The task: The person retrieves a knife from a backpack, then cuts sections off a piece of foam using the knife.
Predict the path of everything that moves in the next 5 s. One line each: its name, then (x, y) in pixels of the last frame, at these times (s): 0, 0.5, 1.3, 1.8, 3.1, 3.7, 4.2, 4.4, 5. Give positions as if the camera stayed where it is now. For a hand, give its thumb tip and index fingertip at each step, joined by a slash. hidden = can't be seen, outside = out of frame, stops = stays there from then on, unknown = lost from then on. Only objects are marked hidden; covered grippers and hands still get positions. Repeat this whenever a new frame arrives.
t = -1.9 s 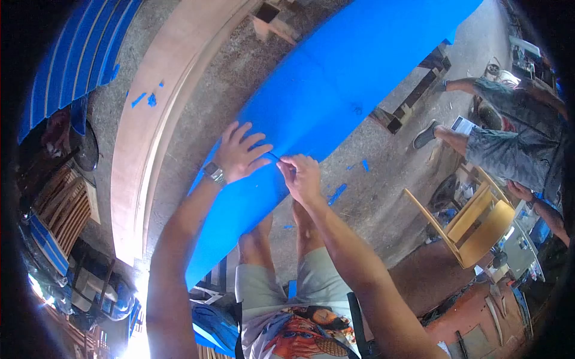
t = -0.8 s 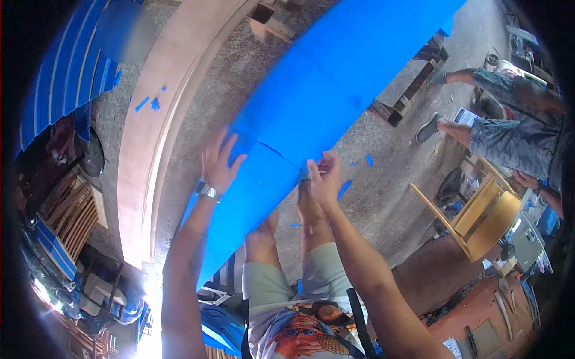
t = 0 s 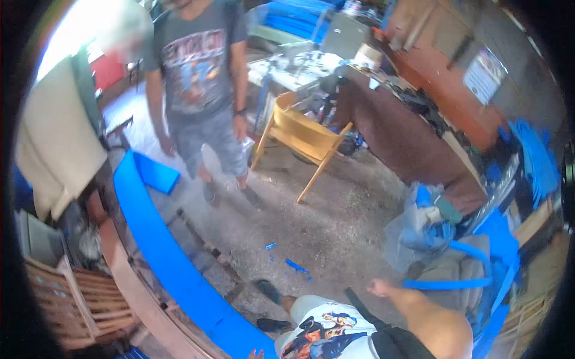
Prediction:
left hand: (262, 342)/(255, 342) (242, 276)/(233, 272) (272, 139)/(269, 138) (216, 115)/(214, 117) (168, 89)/(168, 93) (166, 63)/(166, 65) (163, 46)/(163, 48) (160, 43)/(160, 45) (140, 42)/(141, 43)
right hand: (366, 291)/(370, 285) (363, 280)/(363, 279) (288, 143)/(289, 136) (268, 111)/(265, 108) (191, 88)/(190, 92) (183, 73)/(185, 75) (178, 60)/(179, 62) (180, 50)/(181, 51) (167, 48)/(168, 49)

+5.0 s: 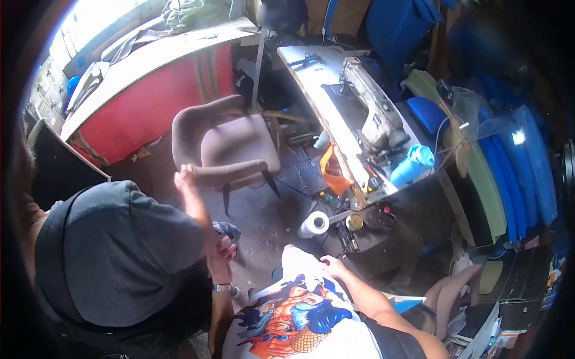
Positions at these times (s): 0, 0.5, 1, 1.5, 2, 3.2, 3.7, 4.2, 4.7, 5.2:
dark gray backpack: hidden hidden hidden hidden hidden hidden (271, 88) (235, 82) (236, 109) (227, 98)
left hand: (209, 244)/(216, 237) (216, 174)/(213, 174) (207, 162)/(204, 163) (188, 137)/(185, 138) (204, 121)/(197, 121) (222, 94)/(219, 96) (231, 96)/(224, 98) (231, 84)/(229, 85) (235, 126)/(240, 135) (237, 96)/(235, 100)
right hand: (321, 266)/(322, 260) (269, 163)/(272, 161) (296, 128)/(300, 130) (287, 127)/(292, 129) (262, 83)/(265, 84) (287, 93)/(289, 93) (279, 83)/(281, 83) (251, 75)/(245, 77) (246, 98)/(243, 103) (230, 100)/(232, 104)

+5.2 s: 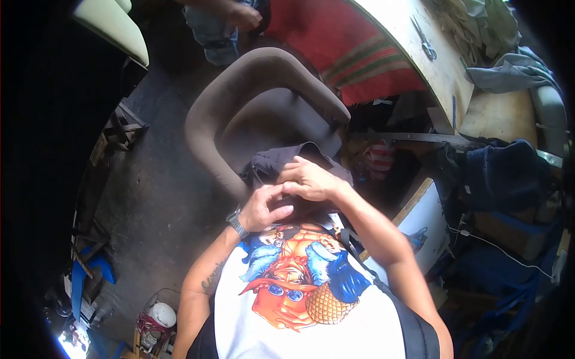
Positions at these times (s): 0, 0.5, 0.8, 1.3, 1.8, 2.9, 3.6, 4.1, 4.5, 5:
dark gray backpack: (292, 175) (279, 180) (289, 186) (285, 179) (286, 179) (291, 166) (291, 166) (291, 165) (292, 167) (291, 172)
long knife with pale handle: hidden hidden (276, 187) (276, 187) (285, 172) (293, 156) (301, 163) (307, 168) (309, 170) (310, 172)
brown leather pouch: hidden hidden (270, 193) (270, 193) (269, 173) (278, 159) (287, 156) (291, 163) (302, 166) (292, 172)
left hand: (292, 210)/(291, 195) (304, 225)/(295, 205) (300, 237)/(301, 227) (299, 238)/(303, 232) (291, 237)/(294, 230) (265, 180)/(268, 176) (270, 186)/(272, 178) (273, 177)/(270, 175) (299, 187)/(297, 183) (289, 216)/(280, 178)
right hand: (282, 191)/(282, 187) (281, 171)/(278, 162) (321, 158)/(323, 155) (302, 170)/(298, 161) (304, 177)/(305, 177) (298, 161)/(302, 165) (310, 150)/(310, 148) (307, 176)/(299, 164) (309, 185)/(306, 170) (318, 187)/(312, 180)

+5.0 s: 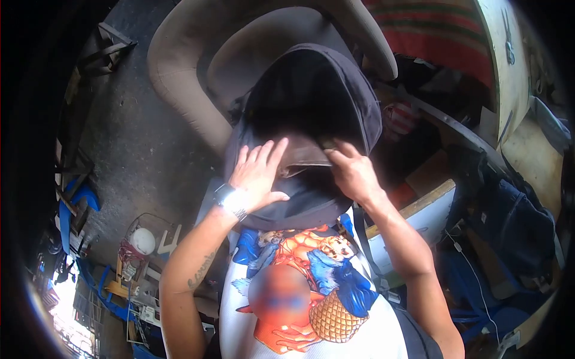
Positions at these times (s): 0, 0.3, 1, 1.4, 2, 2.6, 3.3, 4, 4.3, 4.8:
dark gray backpack: (301, 135) (299, 137) (310, 138) (313, 134) (312, 133) (309, 131) (301, 154) (319, 143) (317, 156) (313, 136)
long knife with pale handle: (329, 145) (363, 155) hidden hidden (335, 180) (319, 160) (305, 143) stops
brown leather pouch: (304, 154) (328, 164) (369, 109) (375, 110) (316, 182) (312, 178) (309, 176) (312, 167) (311, 182) hidden
left hand: (285, 193)/(283, 140) (288, 207)/(283, 168) (304, 206)/(299, 188) (325, 192)/(318, 181) (304, 243)/(304, 236) (308, 212)/(300, 197) (279, 182)/(283, 175) (286, 192)/(287, 184) (292, 210)/(288, 201) (287, 162)/(301, 149)
right hand: (333, 164)/(327, 152) (371, 176)/(366, 161) (419, 110)/(422, 103) (423, 111)/(425, 106) (347, 211)/(341, 194) (314, 194)/(319, 172) (356, 139)/(358, 127) (388, 127)/(391, 123) (378, 136)/(381, 131) (334, 207)/(344, 199)

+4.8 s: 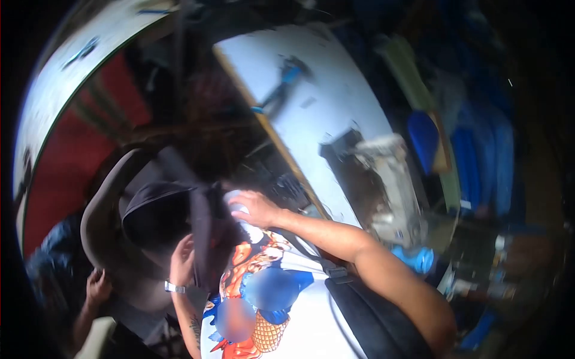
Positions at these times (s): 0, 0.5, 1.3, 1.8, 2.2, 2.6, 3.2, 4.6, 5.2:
dark gray backpack: (180, 229) (181, 213) (167, 226) (165, 236) (178, 235) (182, 236) (156, 236) (157, 258) (208, 357)
long knife with pale handle: (219, 208) (219, 208) (219, 208) (219, 208) (219, 208) (219, 208) hidden hidden (208, 327)
brown leather pouch: hidden hidden hidden hidden hidden (198, 250) (174, 239) hidden hidden
left hand: (196, 250)/(192, 236) (200, 235)/(202, 229) (196, 253)/(197, 244) (199, 248)/(197, 243) (213, 254)/(209, 252) (187, 252)/(177, 250) (129, 263)/(123, 263) (184, 283)/(177, 299) (254, 330)/(244, 326)
right hand: (235, 215)/(232, 202) (258, 209)/(261, 204) (99, 167)/(103, 166) (187, 216)/(183, 202) (204, 222)/(201, 213) (172, 207)/(170, 198) (172, 232)/(172, 222) (153, 256)/(148, 258) (221, 357)/(220, 352)

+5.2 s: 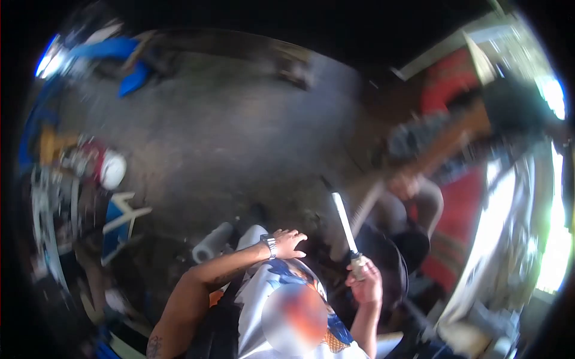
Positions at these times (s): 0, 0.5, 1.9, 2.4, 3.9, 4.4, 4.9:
long knife with pale handle: (349, 235) (238, 139) hidden hidden (87, 43) stops
left hand: (303, 255)/(304, 237) (181, 200)/(182, 197) unknown
right hand: (363, 266)/(358, 258) (258, 144)/(252, 151) unknown

